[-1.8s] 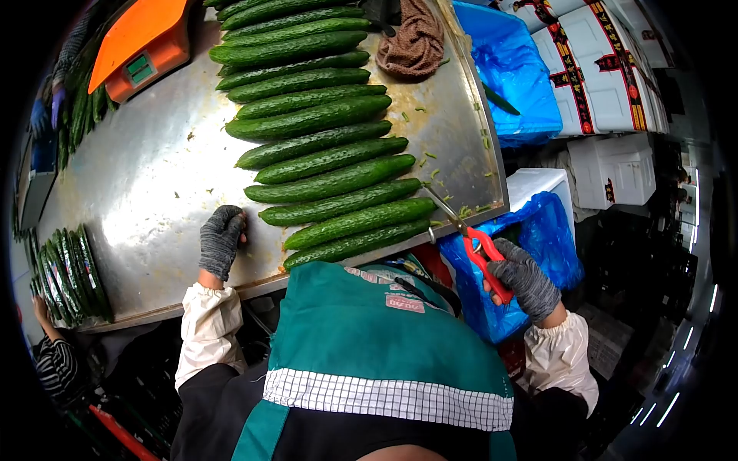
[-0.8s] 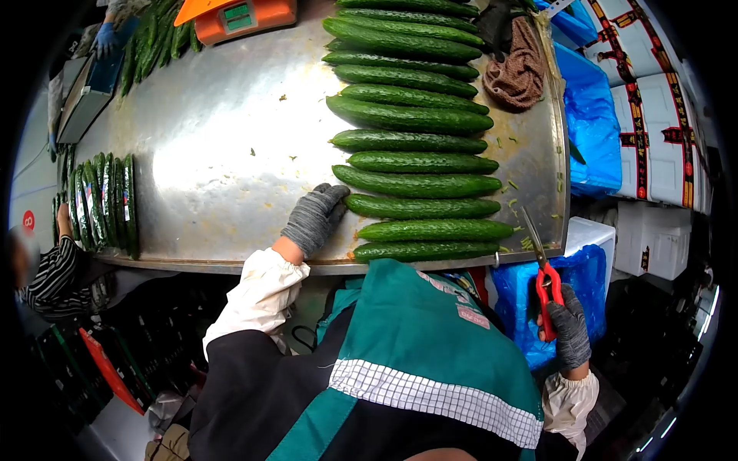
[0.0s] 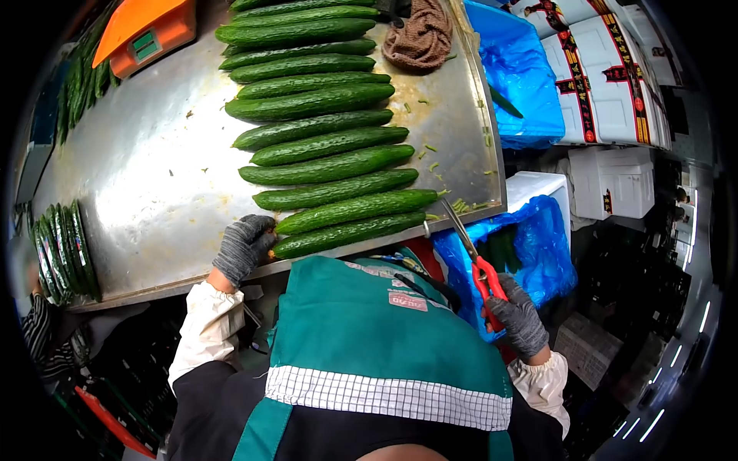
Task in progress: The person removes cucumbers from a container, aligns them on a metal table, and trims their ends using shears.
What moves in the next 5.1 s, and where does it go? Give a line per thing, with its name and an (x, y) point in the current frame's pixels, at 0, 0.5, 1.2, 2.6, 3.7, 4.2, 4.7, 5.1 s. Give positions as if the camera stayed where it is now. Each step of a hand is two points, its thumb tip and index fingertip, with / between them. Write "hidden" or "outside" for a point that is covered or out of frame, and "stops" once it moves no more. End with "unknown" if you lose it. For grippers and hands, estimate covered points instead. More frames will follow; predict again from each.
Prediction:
red-handled shears: (477, 263) (467, 247) (467, 246) (455, 270) (456, 274) (498, 190) (465, 131) (468, 136)
left hand: (274, 238)/(273, 226) (275, 234)/(270, 227) (274, 236)/(267, 233) (261, 245)/(267, 238) (268, 253)/(269, 249) (267, 250)/(266, 249) (250, 215)/(256, 224) (472, 186)/(469, 197)
right hand: (491, 301)/(488, 284) (479, 286)/(477, 271) (473, 279)/(472, 266) (467, 306)/(468, 288) (463, 307)/(466, 290) (490, 215)/(506, 192) (454, 163)/(483, 143) (485, 236)/(509, 217)

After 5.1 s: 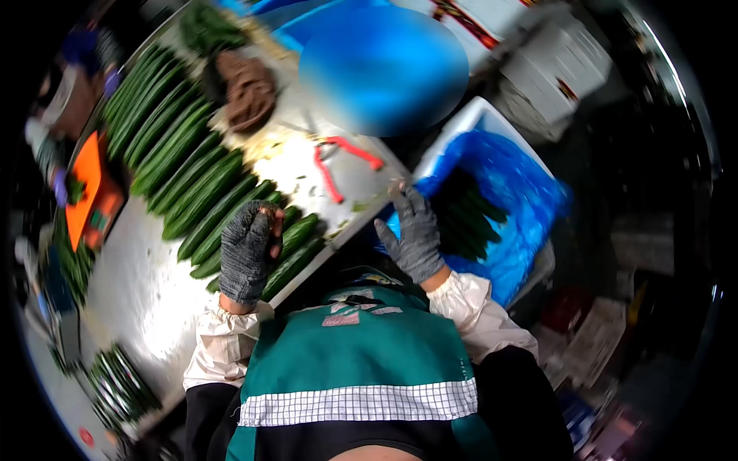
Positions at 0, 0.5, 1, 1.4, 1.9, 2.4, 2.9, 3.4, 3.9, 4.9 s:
dark green cucumber: hidden hidden hidden hidden hidden hidden hidden hidden (470, 170) (130, 227)
left hand: (268, 210)/(280, 217) (626, 251)/(635, 240) (524, 246)/(536, 235) (375, 224)/(374, 191) (455, 246)/(457, 231) (436, 219)/(427, 212) (399, 215)/(400, 202) (455, 183)/(449, 170) (456, 181)/(448, 178) (114, 187)/(109, 205)
right hand: (381, 224)/(394, 190) (487, 298)/(496, 289) (525, 287)/(524, 282) (460, 229)/(468, 198) (432, 203)/(438, 179) (429, 187)/(436, 175) (439, 196)/(442, 181) (439, 190)/(446, 171) (474, 208)/(478, 188) (495, 219)/(499, 199)

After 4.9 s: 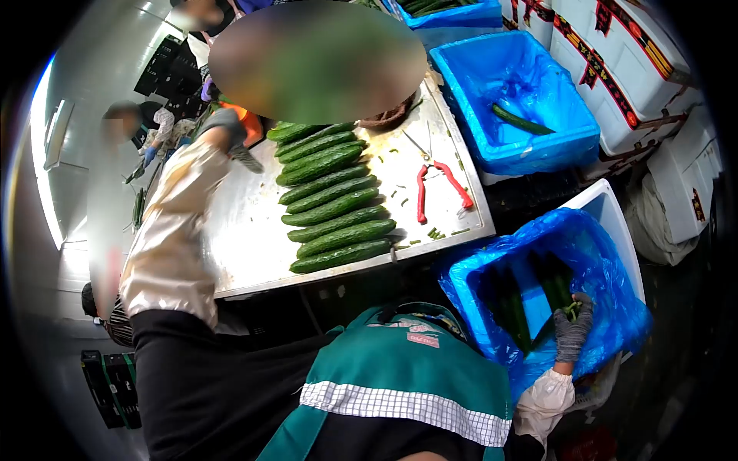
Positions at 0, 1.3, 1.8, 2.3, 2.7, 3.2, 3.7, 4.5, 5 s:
bunch of cucumbers: (556, 288) (566, 332) (568, 347) (580, 350) (514, 248) (319, 169) (340, 156) (332, 153) (316, 156)
left hand: (244, 128)/(237, 138) (539, 333)/(573, 295) (547, 354)/(571, 340) (561, 358)/(588, 334) (502, 254)/(506, 174) (283, 176)/(292, 157) (304, 160)/(316, 145) (303, 144)/(309, 121) (249, 155)/(254, 161)
right hand: (561, 314)/(574, 296) (590, 340)/(595, 345) (596, 354)/(593, 348) (619, 352)/(615, 341) (457, 350)/(524, 315) (347, 103)/(339, 120) (380, 110)/(387, 129) (374, 176)/(372, 151) (377, 157)/(379, 161)

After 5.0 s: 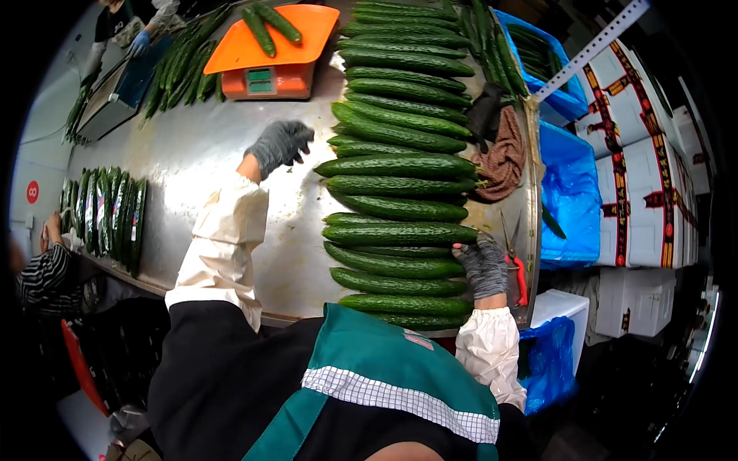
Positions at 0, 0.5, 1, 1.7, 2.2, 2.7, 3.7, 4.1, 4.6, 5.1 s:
curved light green cucumber: (406, 119) (406, 119) (406, 119) (406, 119) (406, 119) (406, 119) (382, 108) (382, 86) (430, 34) (441, 25)
left hand: (311, 131)/(311, 143) (334, 194)/(328, 180) (305, 164)/(309, 168) (336, 148)/(336, 153) (309, 165)/(318, 163) (316, 172)/(317, 180) (299, 172)/(301, 178) stops
right hand: (482, 233)/(475, 232) (485, 227)/(480, 230) (489, 232)/(483, 238) (477, 236)/(474, 236) (481, 234)/(475, 234) (494, 234)/(500, 232) (397, 116)/(404, 109) (391, 106)/(402, 91) (420, 54)/(444, 57) (431, 37)/(450, 42)

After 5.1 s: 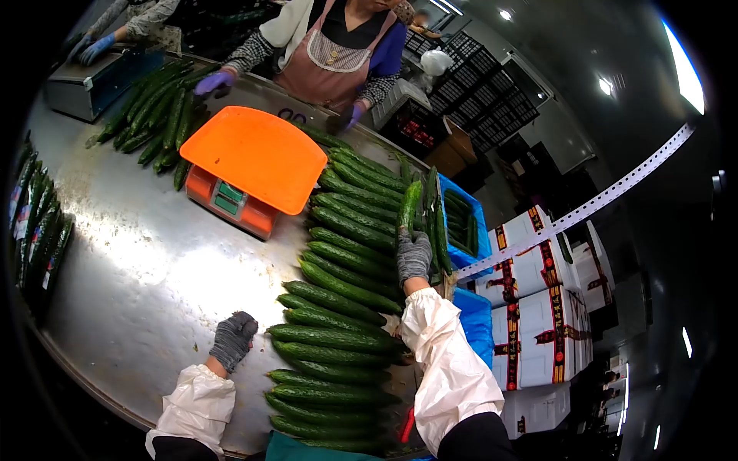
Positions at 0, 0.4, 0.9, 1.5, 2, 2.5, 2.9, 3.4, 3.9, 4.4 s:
curved light green cucumber: (409, 210) (416, 209) (418, 220) (427, 255) (491, 352) (466, 374) (460, 378) (452, 382) (452, 382) hidden
left hand: (255, 325)/(254, 329) (255, 324)/(255, 329) (254, 323)/(253, 328) (255, 323)/(253, 327) (252, 320)/(251, 327) (246, 315)/(245, 324) (238, 310)/(241, 317) (314, 366)/(316, 364) outside outside
right hand: (403, 228)/(414, 233) (408, 224)/(414, 233) (416, 228)/(420, 237) (447, 216)/(437, 228) (498, 349)/(489, 350) (464, 373)/(462, 370) (452, 371)/(462, 362) (411, 447)/(411, 439) outside/(414, 458) outside

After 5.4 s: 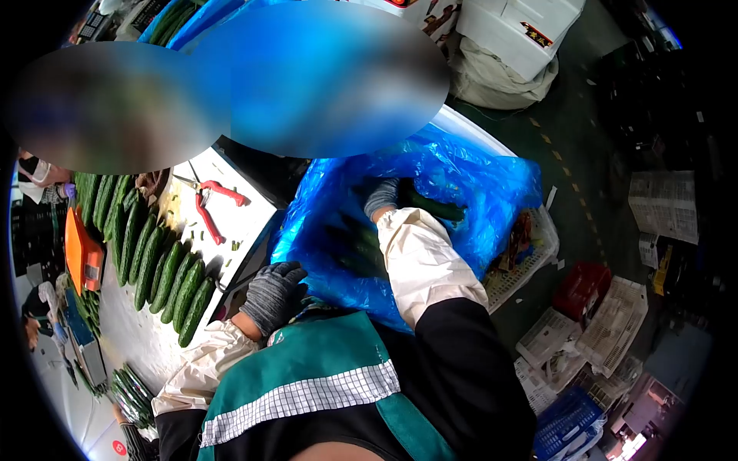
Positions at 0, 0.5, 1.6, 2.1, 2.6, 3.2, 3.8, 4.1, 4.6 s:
bunch of three cucumbers: (424, 204) (423, 213) (422, 235) (447, 274) (254, 240) (160, 294) (162, 302) (161, 301) (160, 296)
left hand: (305, 293)/(305, 274) (304, 286)/(304, 270) (312, 258)/(313, 251) (301, 272)/(301, 255) (149, 286)/(172, 232) (118, 329)/(130, 302) (142, 326)/(151, 313) (142, 322)/(149, 310) (145, 318)/(151, 307)
right hand: (349, 181)/(361, 160) (349, 210)/(357, 187) (427, 208)/(436, 190) (564, 279)/(597, 246) (301, 156)/(277, 121) (192, 204)/(189, 215) (167, 241)/(169, 245) stops

